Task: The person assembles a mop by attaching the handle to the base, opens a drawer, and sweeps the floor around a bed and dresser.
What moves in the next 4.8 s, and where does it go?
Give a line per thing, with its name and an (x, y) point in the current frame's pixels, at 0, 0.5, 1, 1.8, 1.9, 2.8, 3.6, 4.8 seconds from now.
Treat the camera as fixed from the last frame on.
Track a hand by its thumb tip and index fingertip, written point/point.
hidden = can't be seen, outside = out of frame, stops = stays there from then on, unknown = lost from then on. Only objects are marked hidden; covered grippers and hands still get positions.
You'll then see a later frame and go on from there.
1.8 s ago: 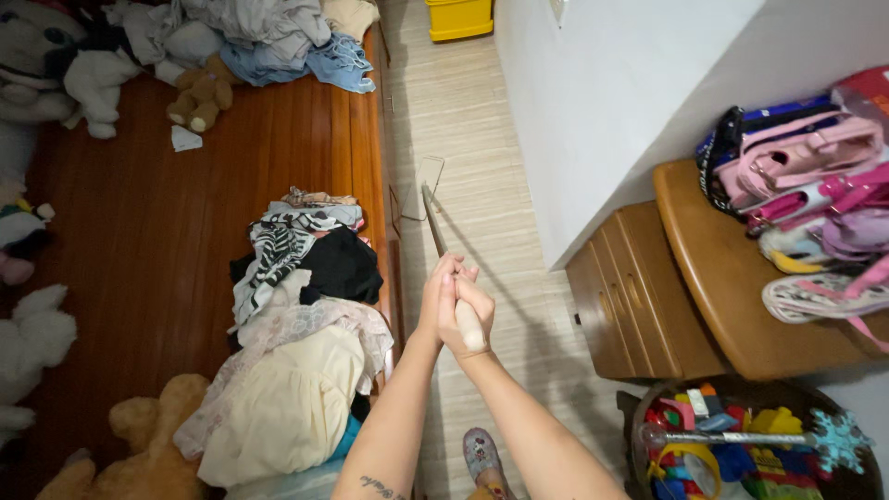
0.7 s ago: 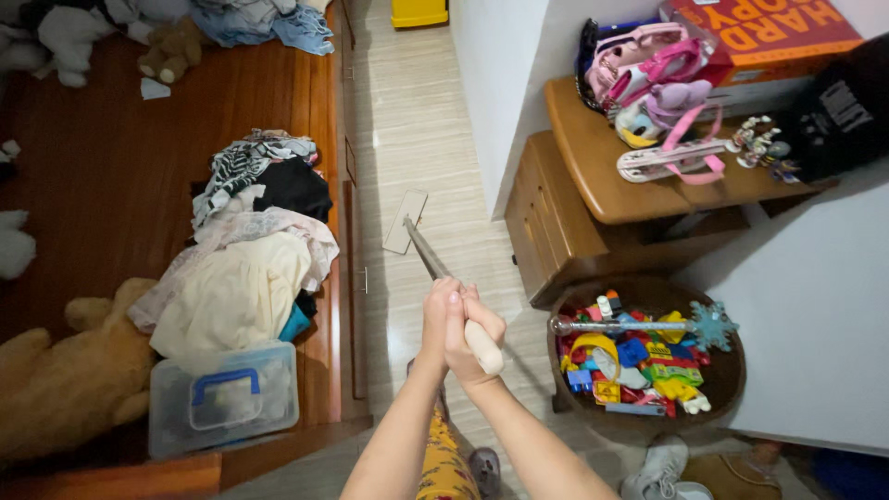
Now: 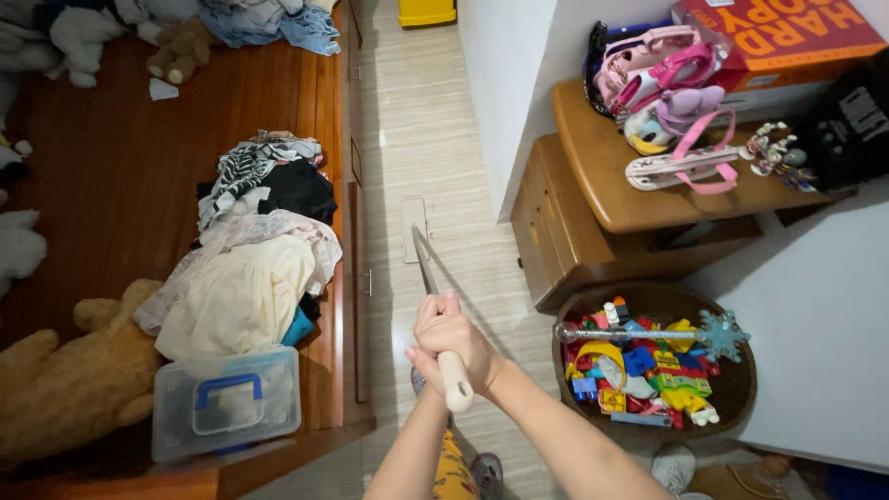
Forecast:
flat mop with metal pole and cream grip: (428, 278) (389, 213) (359, 158) (360, 111) (361, 97) outside outside (379, 51)
left hand: (455, 295)/(444, 324) (411, 242)/(404, 263) (394, 201)/(378, 204) (390, 139)/(378, 154) (390, 124)/(380, 140) (386, 70)/(376, 53) (385, 46)/(381, 34) (393, 106)/(393, 100)
right hand: (416, 355)/(445, 362) (375, 304)/(394, 301) (346, 236)/(361, 232) (354, 165)/(369, 159) (356, 150)/(370, 143) (377, 25)/(381, 26) outside/(417, 10) (383, 84)/(399, 87)

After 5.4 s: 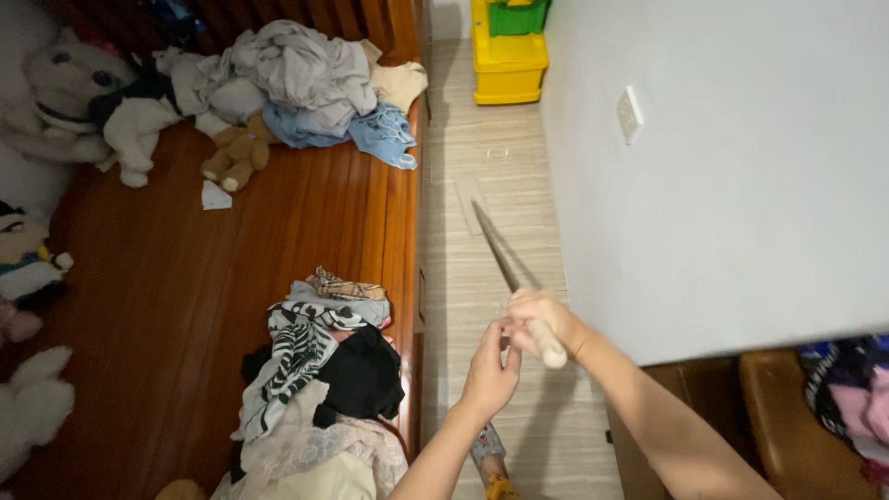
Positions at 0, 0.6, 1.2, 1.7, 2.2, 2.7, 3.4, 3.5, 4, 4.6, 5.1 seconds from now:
flat mop with metal pole and cream grip: (506, 269) (505, 195) (517, 190) (525, 251) (525, 325) (522, 427) outside outside outside outside outside
left hand: (518, 346)/(512, 322) (493, 312)/(491, 297) (489, 303)/(488, 290) (536, 346)/(521, 316) (591, 482)/(572, 424) outside outside outside outside outside outside
right hand: (513, 333)/(522, 328) (505, 237)/(519, 242) (523, 214)/(532, 231) (538, 272)/(546, 292) (538, 353)/(553, 377) (521, 447)/(542, 464) outside outside outside outside outside

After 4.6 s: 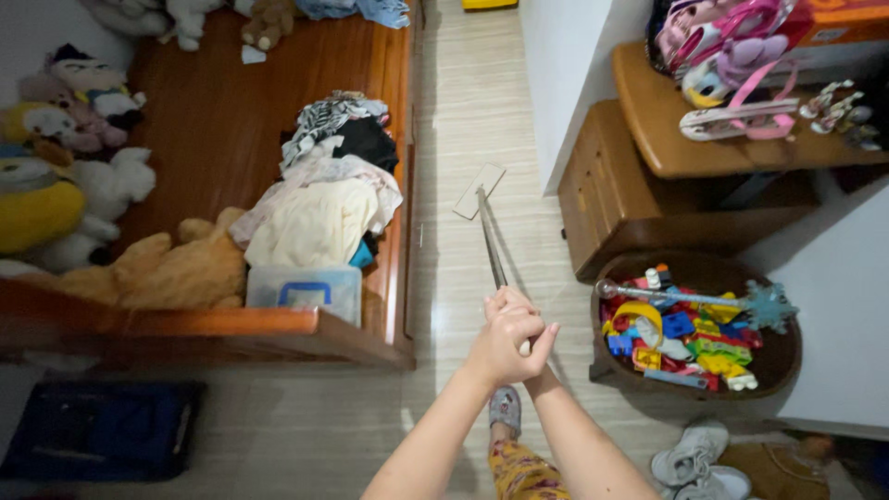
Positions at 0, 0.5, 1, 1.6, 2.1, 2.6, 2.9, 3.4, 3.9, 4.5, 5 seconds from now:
flat mop with metal pole and cream grip: (496, 265) (507, 340) (521, 387) (499, 306) (510, 232) (508, 219) (515, 240) (538, 321) (564, 391) (569, 368) (548, 271)
left hand: (553, 332)/(539, 340) (575, 449)/(561, 455) outside (548, 383)/(528, 401) (560, 293)/(544, 307) (559, 282)/(544, 287) (569, 318)/(554, 320) (600, 418)/(585, 418) (638, 490)/outside (628, 465)/(616, 490) (586, 334)/(581, 354)
right hand: (485, 304)/(497, 313) (490, 372)/(504, 371) (505, 435)/(519, 415) (477, 349)/(501, 354) (496, 283)/(515, 286) (495, 256)/(513, 261) (502, 271)/(517, 262) (525, 357)/(541, 355) (534, 427)/(557, 428) (548, 431)/(552, 423) (538, 347)/(541, 339)

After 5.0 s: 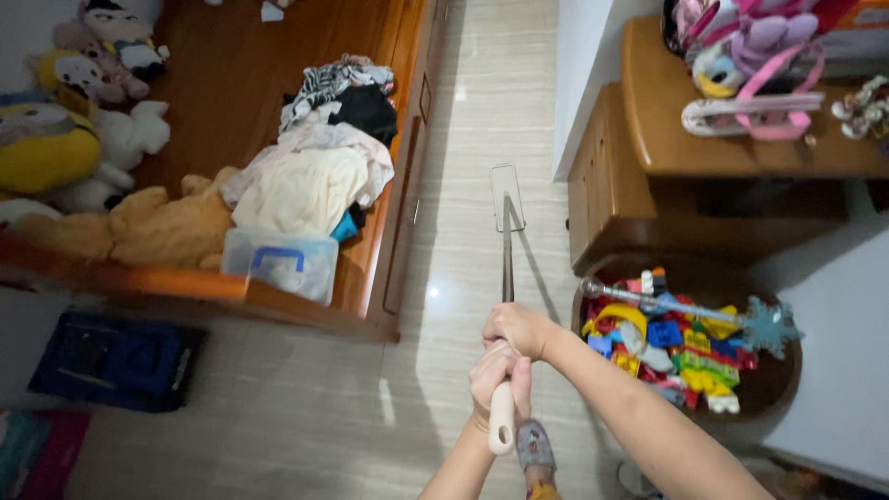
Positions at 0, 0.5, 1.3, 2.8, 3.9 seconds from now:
flat mop with metal pole and cream grip: (507, 282) (517, 227) (531, 325) (535, 408) (553, 294)
left hand: (523, 356)/(515, 377) (533, 280)/(525, 296) (564, 416)/(547, 421) outside (594, 371)/(574, 384)
right hand: (495, 355)/(500, 347) (492, 277)/(505, 281) (505, 360)/(518, 363) (503, 434)/(535, 446) (526, 326)/(550, 339)

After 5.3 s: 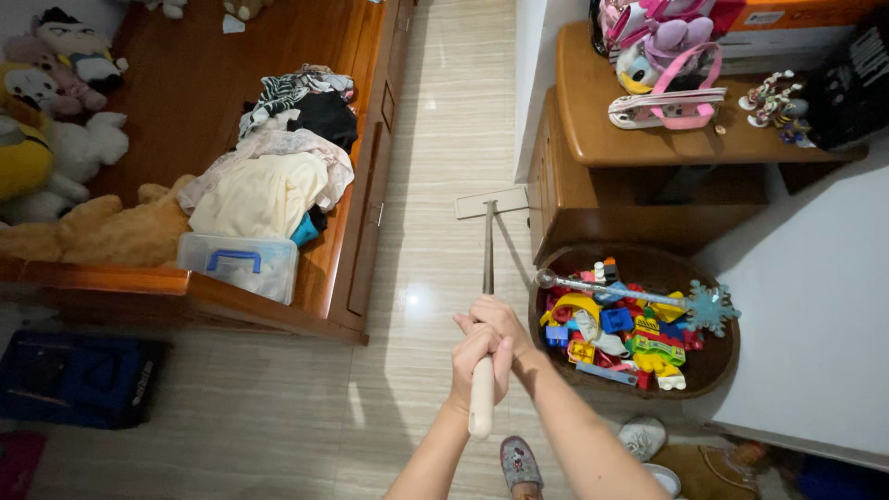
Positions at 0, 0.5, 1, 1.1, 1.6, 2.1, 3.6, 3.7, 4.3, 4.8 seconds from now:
flat mop with metal pole and cream grip: (489, 278) (501, 269) (517, 262) (518, 261) (517, 273) (495, 310) (509, 387) (514, 387) (532, 376) (520, 344)
left hand: (506, 338)/(495, 356) (527, 332)/(512, 345) (550, 332)/(529, 342) (552, 332)/(532, 341) (551, 345)/(531, 355) (527, 383)/(512, 393) outside/(528, 499) outside (570, 495)/(551, 493) (556, 455)/(533, 453)
right hand: (459, 320)/(484, 325) (475, 303)/(494, 314) (495, 295)/(513, 307) (497, 294)/(515, 307) (497, 307)/(516, 316) (474, 336)/(494, 353) (498, 438)/(499, 412) (505, 437)/(505, 413) (521, 418)/(526, 391) (495, 368)/(501, 363)

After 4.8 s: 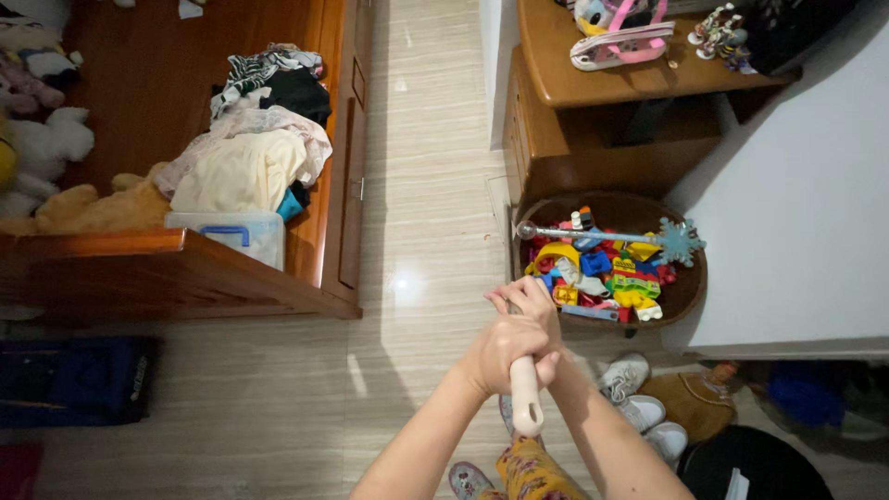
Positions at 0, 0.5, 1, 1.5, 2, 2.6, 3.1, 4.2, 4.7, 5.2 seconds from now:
flat mop with metal pole and cream grip: (511, 269) (492, 250) (489, 225) (486, 245) (486, 285) (531, 345) (535, 306) (506, 196) (529, 243) (569, 350)
left hand: (551, 360)/(530, 360) (521, 337)/(500, 337) (506, 289)/(493, 302) (487, 295)/(481, 319) (495, 350)/(484, 374) (624, 484)/(606, 463) (634, 449)/(627, 431) (570, 248)/(557, 263) (619, 303)/(609, 318) (694, 424)/(683, 434)
right hand: (490, 299)/(495, 294) (472, 278)/(476, 273) (470, 266)/(472, 259) (469, 282)/(469, 276) (462, 311)/(469, 309) (523, 361)/(537, 348) (544, 311)/(545, 312) (499, 236)/(504, 230) (526, 279)/(532, 270) (566, 378)/(578, 365)

